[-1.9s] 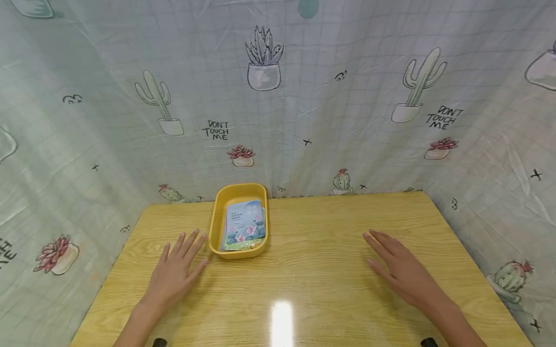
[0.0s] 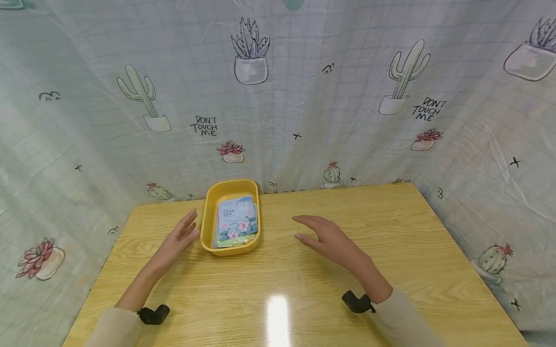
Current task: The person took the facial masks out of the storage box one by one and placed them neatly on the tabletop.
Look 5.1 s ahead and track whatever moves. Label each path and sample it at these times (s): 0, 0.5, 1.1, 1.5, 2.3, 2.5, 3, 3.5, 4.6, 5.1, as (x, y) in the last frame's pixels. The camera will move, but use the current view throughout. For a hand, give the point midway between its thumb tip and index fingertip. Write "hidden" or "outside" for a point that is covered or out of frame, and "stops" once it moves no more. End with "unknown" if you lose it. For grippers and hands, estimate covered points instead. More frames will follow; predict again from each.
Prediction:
left hand: (193, 221) (196, 224) (201, 227) stops
right hand: (292, 228) (268, 223) (245, 214) (240, 206) (236, 199) (235, 199) (232, 198) (229, 203) (222, 202) (232, 206)

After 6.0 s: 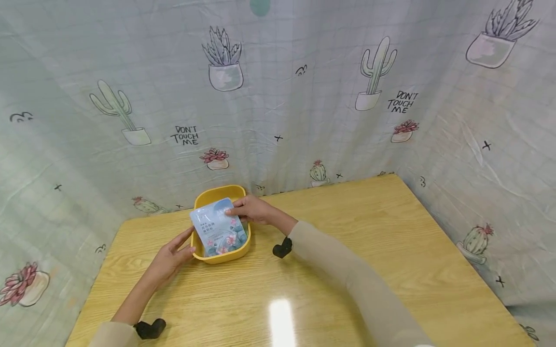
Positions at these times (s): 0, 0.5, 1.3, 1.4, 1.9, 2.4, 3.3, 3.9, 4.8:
blue floral facial mask packet: (219, 227) (224, 211) (244, 200) (248, 199) (265, 198) (277, 203) (272, 212) (271, 213) (267, 214)
right hand: (230, 215) (240, 197) (255, 187) (255, 186) (273, 186) (289, 191) (279, 201) stops

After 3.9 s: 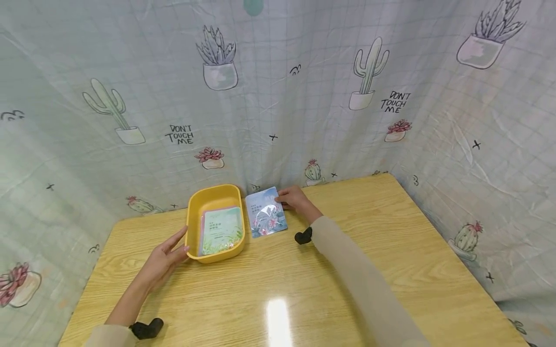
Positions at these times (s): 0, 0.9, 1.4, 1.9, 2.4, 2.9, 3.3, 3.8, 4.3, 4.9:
right hand: (273, 200) (270, 200) (271, 200) (272, 196) (273, 191) (264, 192) (254, 202) (241, 204) (224, 199) (212, 208)

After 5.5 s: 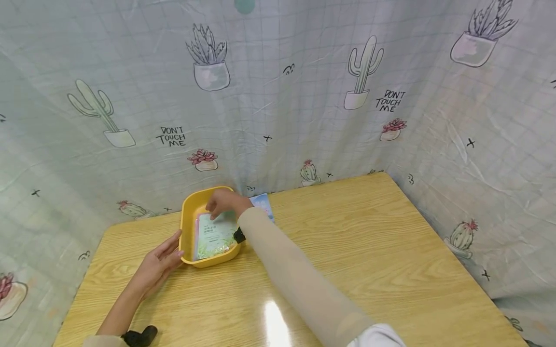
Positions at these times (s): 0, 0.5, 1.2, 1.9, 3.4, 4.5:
right hand: (206, 215) (203, 221) (200, 216) (205, 211) (224, 218) (218, 211)

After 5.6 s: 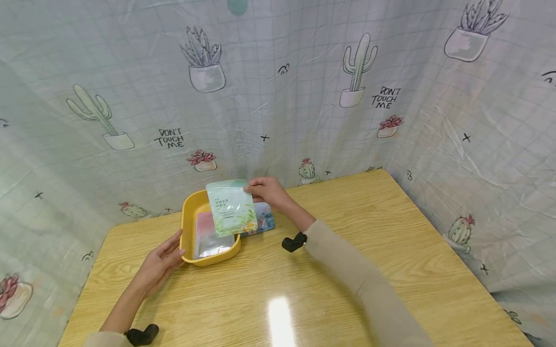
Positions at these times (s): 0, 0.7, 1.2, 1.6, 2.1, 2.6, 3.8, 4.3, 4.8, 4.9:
green leafy facial mask packet: (232, 207) (259, 200) (277, 199) (286, 202) (289, 203) (291, 206) (292, 204) (290, 207) stops
right hand: (242, 189) (269, 184) (285, 184) (296, 188) (297, 191) (298, 191) (300, 188) (298, 189) (294, 185) (288, 184)

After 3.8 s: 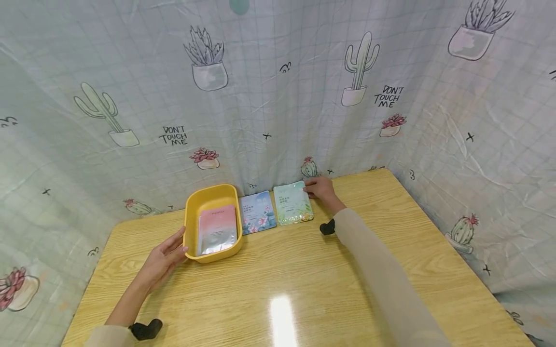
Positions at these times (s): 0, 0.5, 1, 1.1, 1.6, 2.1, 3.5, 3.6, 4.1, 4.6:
right hand: (302, 187) (300, 188) (296, 183) (290, 182) (251, 189) (221, 201) (208, 212) stops

